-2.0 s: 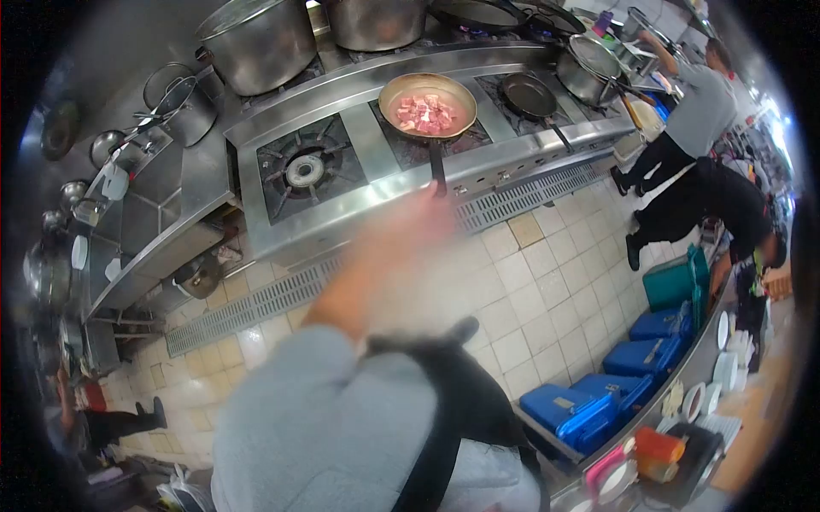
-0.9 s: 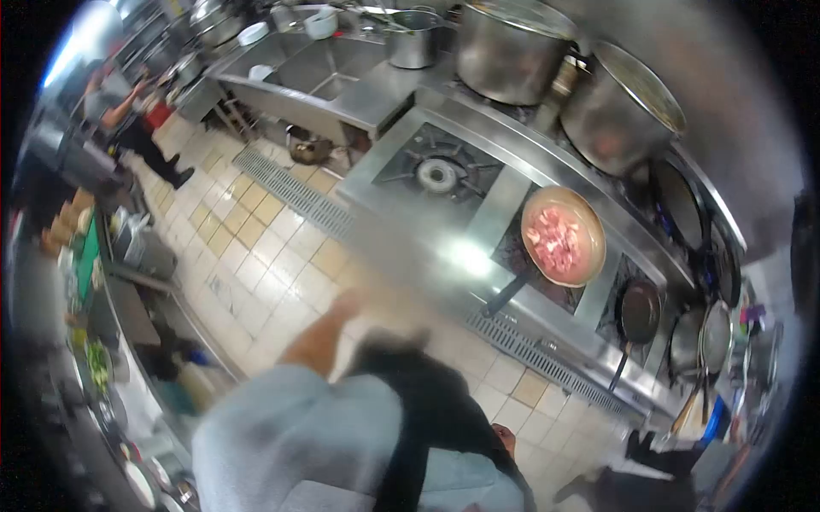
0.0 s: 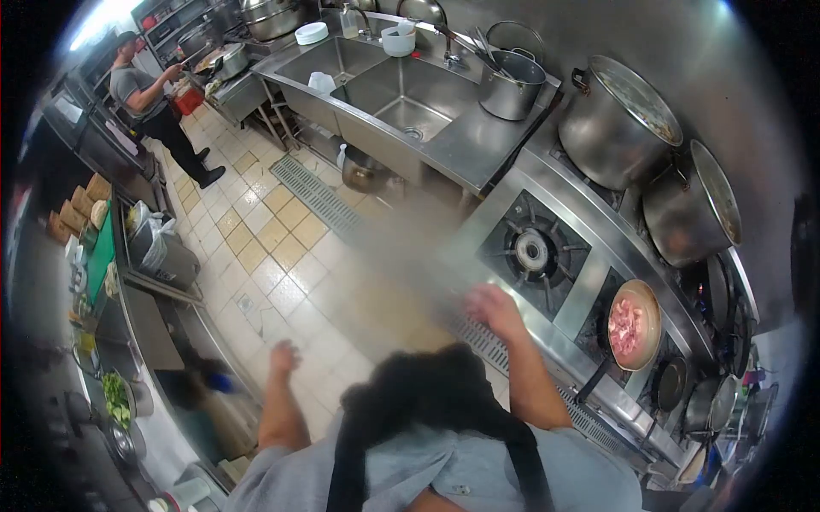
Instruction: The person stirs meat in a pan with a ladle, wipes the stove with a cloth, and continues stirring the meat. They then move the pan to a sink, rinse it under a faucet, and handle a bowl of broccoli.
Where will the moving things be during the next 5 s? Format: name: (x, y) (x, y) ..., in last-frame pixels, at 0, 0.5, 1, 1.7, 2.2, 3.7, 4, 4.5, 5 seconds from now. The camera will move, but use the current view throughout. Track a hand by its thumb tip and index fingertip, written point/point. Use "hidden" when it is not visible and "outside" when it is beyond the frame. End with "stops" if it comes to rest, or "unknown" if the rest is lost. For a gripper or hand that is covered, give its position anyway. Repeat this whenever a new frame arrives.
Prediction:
long metal ladle with black handle: (495, 68) (495, 68) (500, 71) (482, 124) (581, 328) (655, 391) (657, 391) (658, 383) (660, 373)
left hand: (295, 346)/(293, 339) (302, 372)/(299, 369) (287, 329)/(288, 331) (269, 247)/(273, 245) (335, 264)/(336, 265) (564, 395)/(561, 392) (570, 388)/(568, 386) stops
right hand: (477, 294)/(475, 287) (505, 128)/(492, 131) (496, 55)/(485, 58) (444, 153)/(449, 158) (529, 367)/(543, 366) (650, 437)/(657, 427) (655, 437)/(660, 427) (657, 428)/(661, 417) (660, 413)/(664, 404)

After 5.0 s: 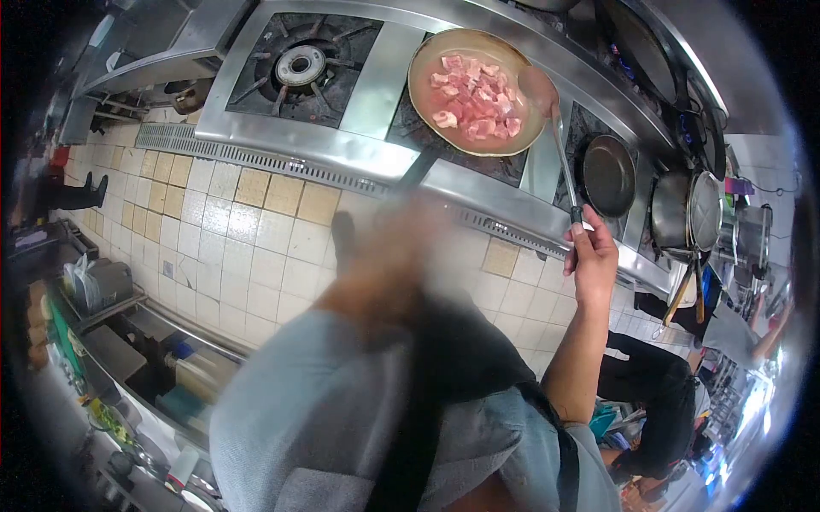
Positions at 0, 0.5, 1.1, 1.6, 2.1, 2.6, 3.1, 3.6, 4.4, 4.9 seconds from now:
long metal ladle with black handle: (562, 154) (510, 168) (491, 183) (549, 133) (506, 154) (528, 172) (524, 154) (517, 164) (534, 152) (518, 166)
left hand: (443, 201)/(444, 199) (351, 228)/(348, 225) (284, 287)/(282, 281) (306, 316)/(304, 313) (300, 306)/(297, 300) (299, 298)/(299, 297) (303, 308)/(299, 302) (300, 309)/(301, 306) (304, 304)/(302, 298) (309, 311)/(303, 302)
right hand: (577, 224)/(584, 207) (532, 205)/(524, 193) (512, 253)/(521, 228) (560, 193)/(566, 175) (538, 216)/(536, 195) (561, 243)/(565, 217) (535, 212)/(540, 191) (542, 239)/(546, 210) (546, 207)/(552, 185) (543, 235)/(544, 209)

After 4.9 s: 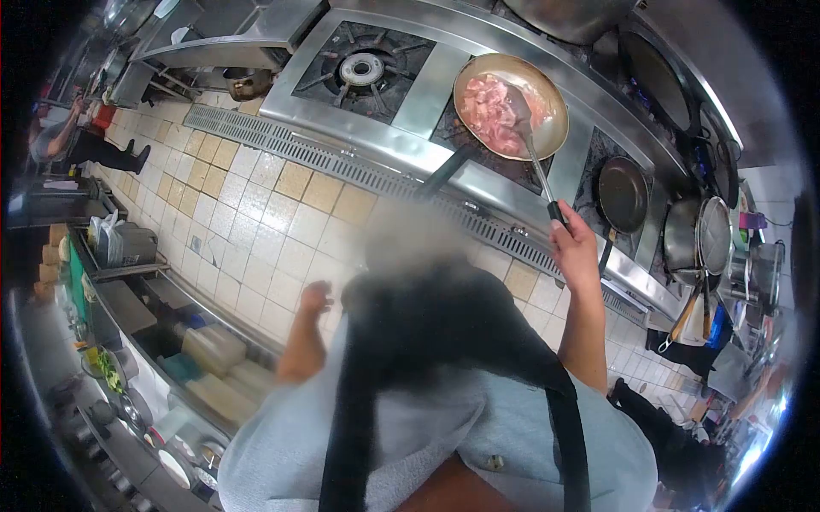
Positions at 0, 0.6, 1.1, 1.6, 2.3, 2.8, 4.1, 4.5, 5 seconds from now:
long metal ladle with black handle: (537, 163) (552, 161) (528, 166) (534, 163) (532, 157) (537, 163) (534, 158) (570, 152) (532, 165)
right hand: (556, 221)/(558, 202) (568, 219)/(576, 197) (545, 203)/(546, 188) (563, 225)/(566, 201) (549, 206)/(552, 191) (570, 227)/(572, 204) (559, 222)/(563, 199) (575, 210)/(584, 189) (551, 207)/(552, 192)

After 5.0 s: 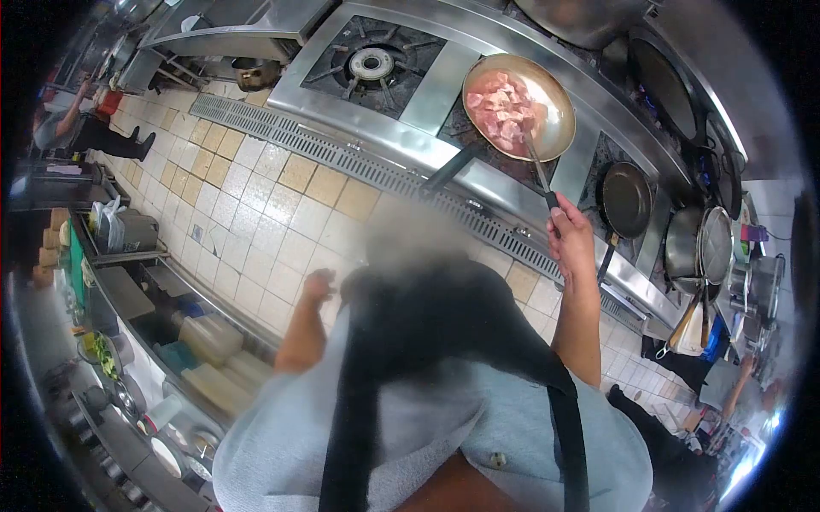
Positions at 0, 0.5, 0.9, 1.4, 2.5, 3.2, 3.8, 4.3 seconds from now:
long metal ladle with black handle: (538, 165) (577, 153) (537, 156) (556, 163) (548, 173) (566, 156) (549, 166) (542, 161)
left hand: (334, 273)/(331, 269) (334, 270)/(331, 265) (336, 271)/(334, 268) (337, 269)/(334, 267) (338, 273)/(335, 268) (336, 274)/(333, 269) (317, 257)/(317, 257) (325, 242)/(323, 240)
right hand: (556, 208)/(557, 193) (582, 207)/(591, 188) (552, 193)/(554, 178) (580, 230)/(583, 207) (564, 217)/(566, 199) (573, 205)/(581, 188) (566, 242)/(575, 217) (564, 227)/(569, 203)

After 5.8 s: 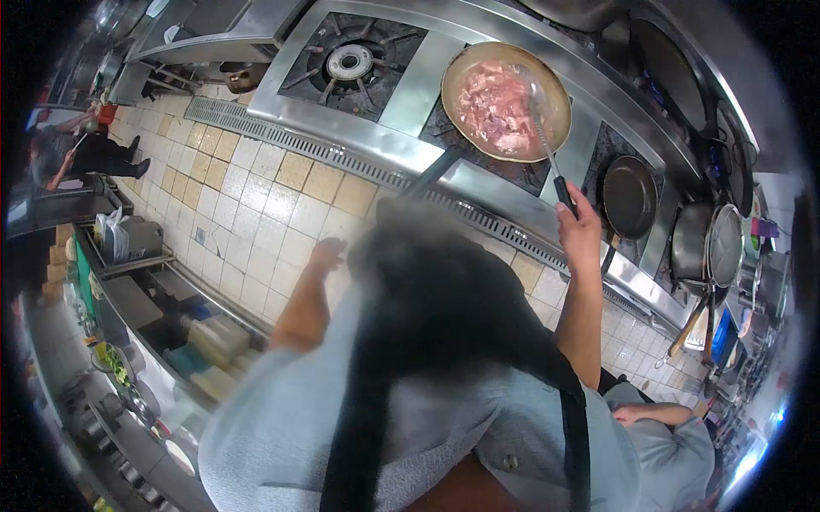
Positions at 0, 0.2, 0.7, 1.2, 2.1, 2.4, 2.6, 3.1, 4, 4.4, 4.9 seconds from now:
long metal ladle with black handle: (548, 151) (532, 156) (564, 159) (555, 153) (537, 158) stops
left hand: (344, 241)/(341, 241) (342, 244)/(340, 241) (348, 253)/(349, 259) (347, 252)/(347, 263) (339, 282)/(340, 282) (343, 284)/(345, 281) (338, 276)/(337, 279) (272, 143)/(267, 126) (337, 286)/(337, 287) (337, 300)/(339, 300) (319, 302)/(323, 298)
right hand: (564, 206)/(569, 186) (563, 209)/(564, 189) (618, 240)/(622, 210) (597, 224)/(600, 200) (547, 262)/(553, 255) (542, 258)/(537, 254) (514, 286)/(510, 290) (513, 303)/(512, 309) (558, 238)/(549, 242) (521, 206)/(524, 197) (539, 209)/(542, 193)

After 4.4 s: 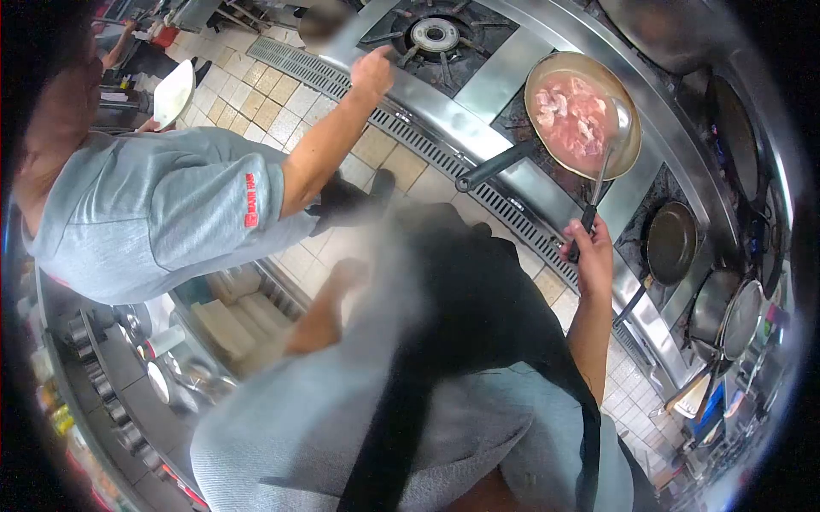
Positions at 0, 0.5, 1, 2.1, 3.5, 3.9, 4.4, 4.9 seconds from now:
long metal ladle with black handle: (601, 177) (598, 179) (606, 202) (619, 168) (623, 190) (626, 195) (624, 194) (648, 179)
left hand: (363, 264)/(366, 264) (345, 262)/(349, 259) (335, 291)/(339, 291) (377, 233)/(379, 233) (374, 244)/(375, 246) (373, 235)/(374, 237) (376, 240)/(381, 236) (374, 240)/(376, 242)
right hand: (577, 218)/(580, 211) (592, 226)/(598, 212) (602, 268)/(616, 245) (623, 221)/(633, 203) (626, 245)/(636, 226) (633, 258)/(639, 237) (649, 274)/(654, 244) (654, 246)/(664, 222)

